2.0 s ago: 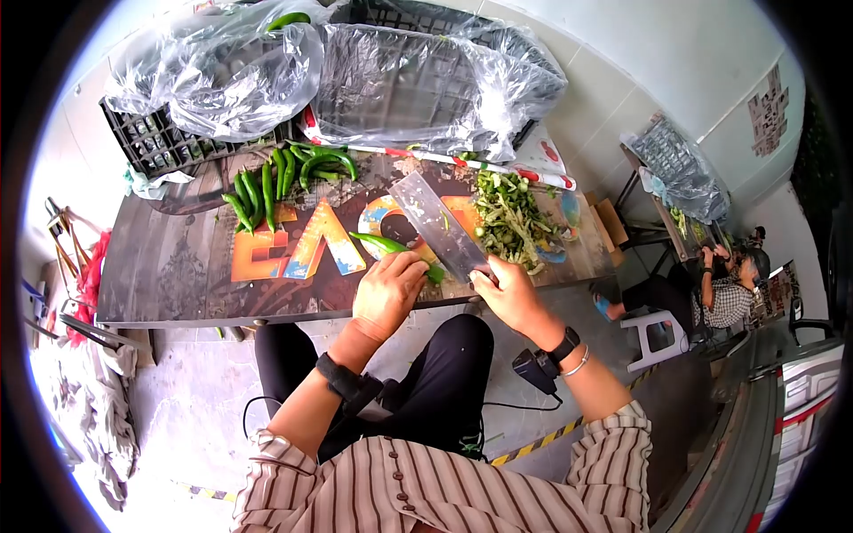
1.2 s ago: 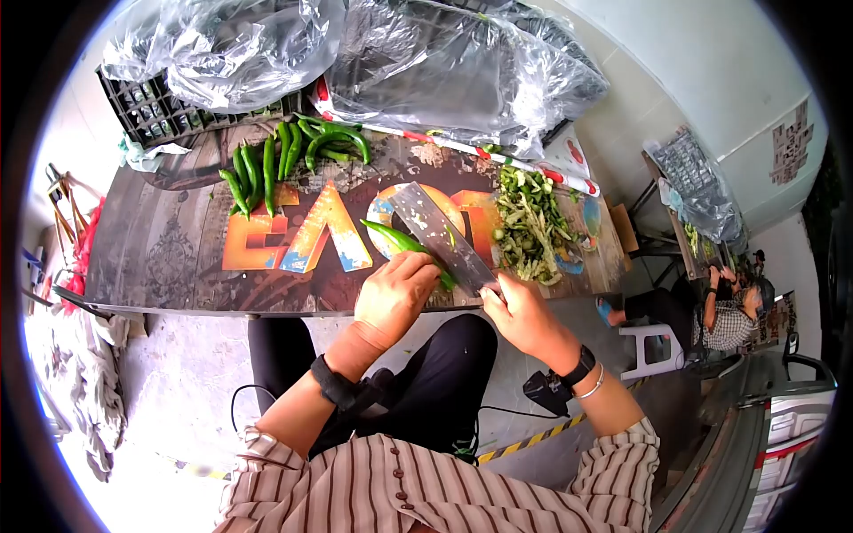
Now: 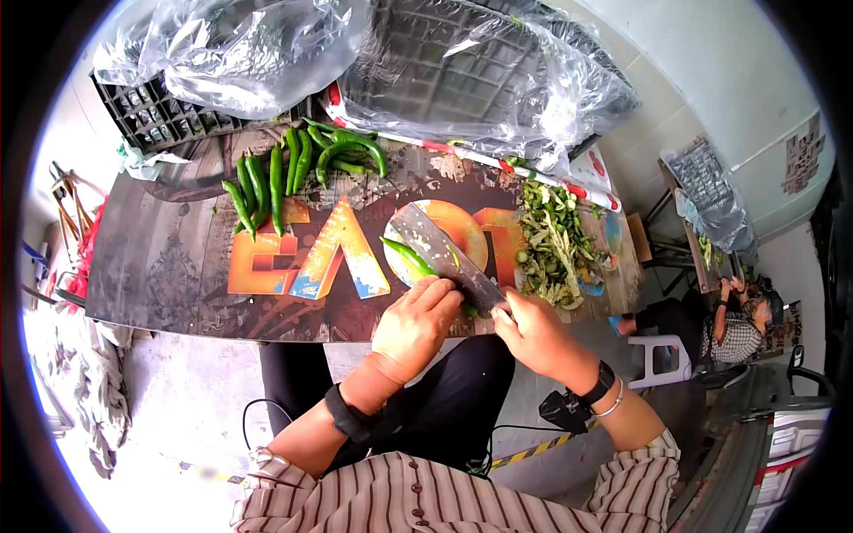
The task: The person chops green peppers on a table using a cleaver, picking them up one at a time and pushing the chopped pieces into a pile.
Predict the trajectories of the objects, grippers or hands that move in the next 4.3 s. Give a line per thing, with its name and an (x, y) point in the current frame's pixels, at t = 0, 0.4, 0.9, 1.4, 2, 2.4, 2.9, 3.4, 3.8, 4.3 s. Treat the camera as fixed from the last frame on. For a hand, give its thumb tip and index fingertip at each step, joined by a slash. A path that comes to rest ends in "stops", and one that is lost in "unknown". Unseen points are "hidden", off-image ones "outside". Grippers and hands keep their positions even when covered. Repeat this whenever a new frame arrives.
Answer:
cleaver with reddish-brown handle: (452, 264) (448, 262) (426, 245) (387, 223) (471, 217) (548, 291) (535, 314) (522, 275) (504, 250) (505, 257)
long green pepper: (429, 270) (425, 269) (422, 270) (418, 269) (436, 275) (438, 278) (435, 276) (437, 285) stops
left hand: (454, 308)/(458, 296) (453, 307)/(457, 296) (451, 308)/(455, 296) (450, 311)/(456, 297) (453, 310)/(457, 300) (446, 304)/(478, 267) (422, 261)/(427, 250) (426, 283)/(427, 271) (424, 281)/(421, 274) (430, 285)/(431, 270)
right hand: (494, 309)/(504, 309) (491, 305)/(498, 302) (470, 288)/(479, 286) (425, 250)/(435, 248) (494, 266)/(489, 259) (546, 335)/(545, 338) (528, 350)/(531, 360) (508, 315)/(507, 321) (488, 285)/(489, 272) (489, 292)/(490, 291)

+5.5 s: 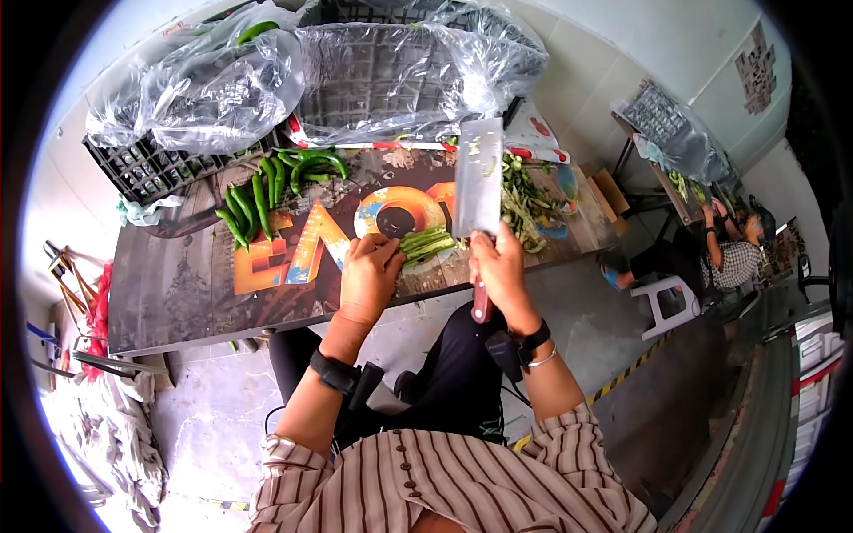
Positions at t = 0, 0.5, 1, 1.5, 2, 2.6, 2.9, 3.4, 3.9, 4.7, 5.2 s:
cleaver with reddish-brown handle: (478, 196) (444, 206) (471, 201) (437, 207) (450, 199) (453, 198) (456, 199) (458, 200) (470, 195) (455, 201) (491, 197)
right hand: (472, 230)/(476, 235) (443, 244)/(448, 247) (465, 236)/(471, 241) (438, 243)/(445, 248) (450, 231)/(453, 232) (451, 230)/(456, 230) (457, 228)/(458, 227) (459, 229)/(461, 230) (471, 224)/(473, 224) (455, 237)/(459, 240) (485, 230)/(488, 230)

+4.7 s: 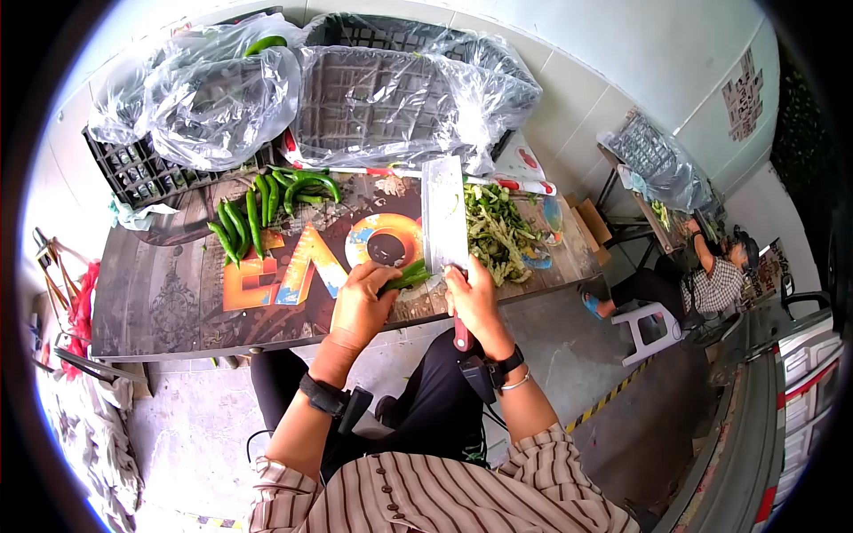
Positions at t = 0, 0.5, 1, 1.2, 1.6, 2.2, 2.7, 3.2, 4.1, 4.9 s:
cleaver with reddish-brown handle: (445, 231) (480, 227) (445, 229) (456, 228) (485, 233) (477, 261) (475, 275) (468, 273) stops
long green pepper: (396, 278) (399, 278) (400, 280) (397, 279) (399, 279) (370, 278) (365, 280) (369, 284) (360, 270) (358, 272)
left hand: (394, 292)/(397, 274) (393, 291)/(396, 273) (393, 290)/(394, 274) (392, 289)/(393, 274) (393, 289)/(394, 275) (359, 292)/(383, 273) (356, 284)/(377, 269) (362, 290)/(366, 269) (359, 273)/(366, 256) (351, 286)/(362, 261)
right hand: (444, 266)/(448, 268) (473, 260)/(476, 260) (443, 266)/(448, 265) (454, 262)/(458, 261) (479, 266)/(482, 265) (473, 293)/(474, 298) (472, 306)/(473, 312) (466, 309)/(466, 311) stops

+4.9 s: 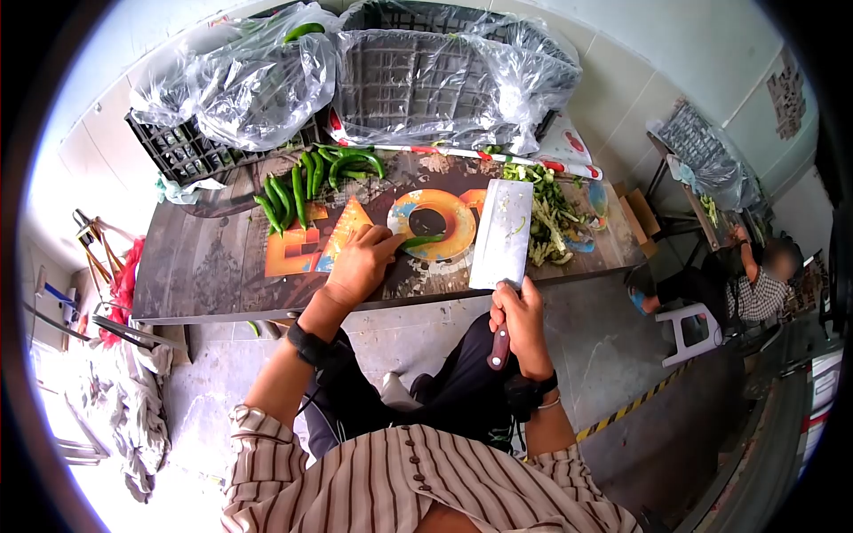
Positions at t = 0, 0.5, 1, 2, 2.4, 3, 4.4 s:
cleaver with reddish-brown handle: (501, 249) (501, 250) (502, 250) (477, 223) (457, 227) (436, 218) (464, 235)
long green pepper: (397, 244) (397, 242) (393, 244) (389, 255) (384, 255) (388, 257) (378, 250)
left hand: (390, 257)/(402, 233) (389, 253)/(398, 231) (390, 251)/(395, 230) (394, 259)/(395, 247) (393, 260)/(394, 242) (393, 260)/(387, 245) (360, 245)/(370, 227)
right hand: (498, 282)/(499, 286) (498, 281)/(499, 285) (499, 283)/(500, 285) (490, 261)/(497, 268) (464, 260)/(468, 264) (438, 253)/(448, 256) (466, 271)/(471, 272)

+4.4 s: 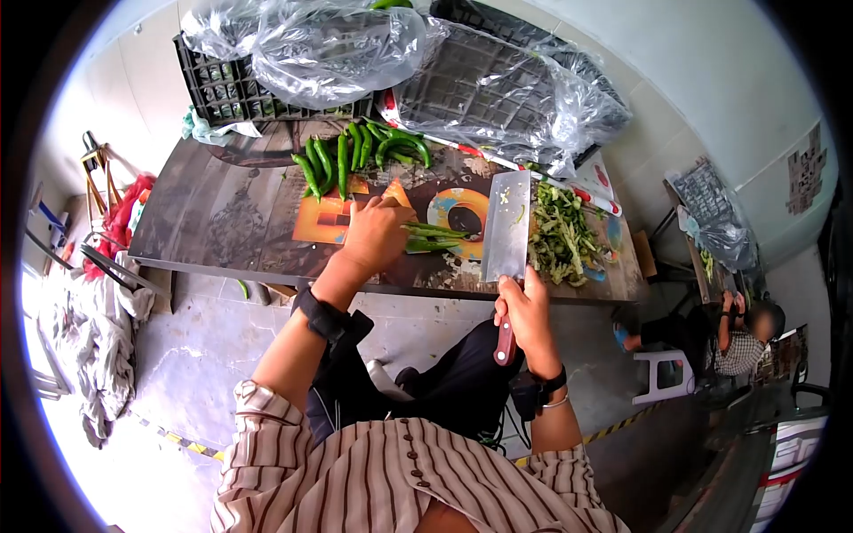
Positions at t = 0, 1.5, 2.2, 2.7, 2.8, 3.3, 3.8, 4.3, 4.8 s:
long green pepper: (414, 237) (411, 250) (414, 259) (424, 255) stops
left hand: (398, 228)/(411, 213) (393, 248)/(407, 233) (392, 255)/(417, 246) (419, 258)/(428, 244) (424, 256)/(433, 243) (421, 258)/(431, 246) (433, 253)/(432, 243) (435, 256)/(435, 247) (436, 258)/(436, 253)

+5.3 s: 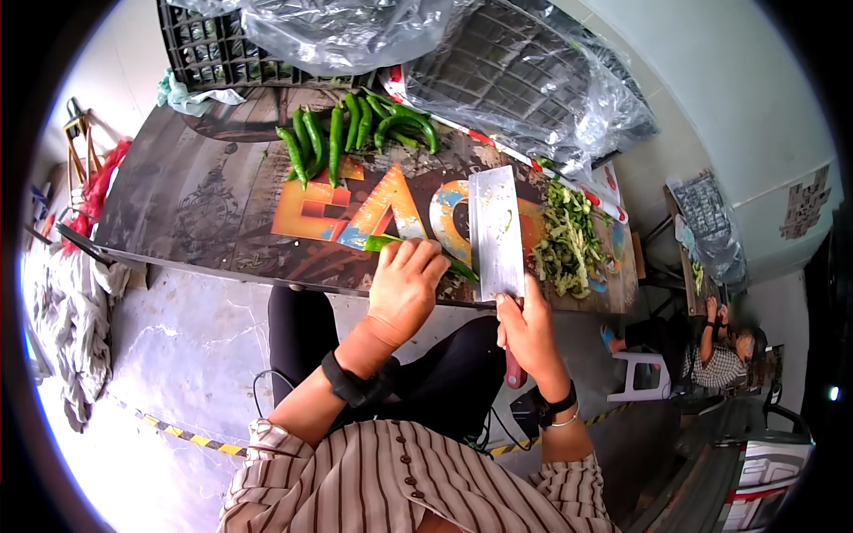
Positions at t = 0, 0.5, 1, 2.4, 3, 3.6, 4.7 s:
cleaver with reddish-brown handle: (498, 249) (494, 247) (480, 243) (467, 250) (464, 235) stops
right hand: (498, 294)/(503, 289) (500, 292)/(509, 267) (507, 295)/(513, 275) stops

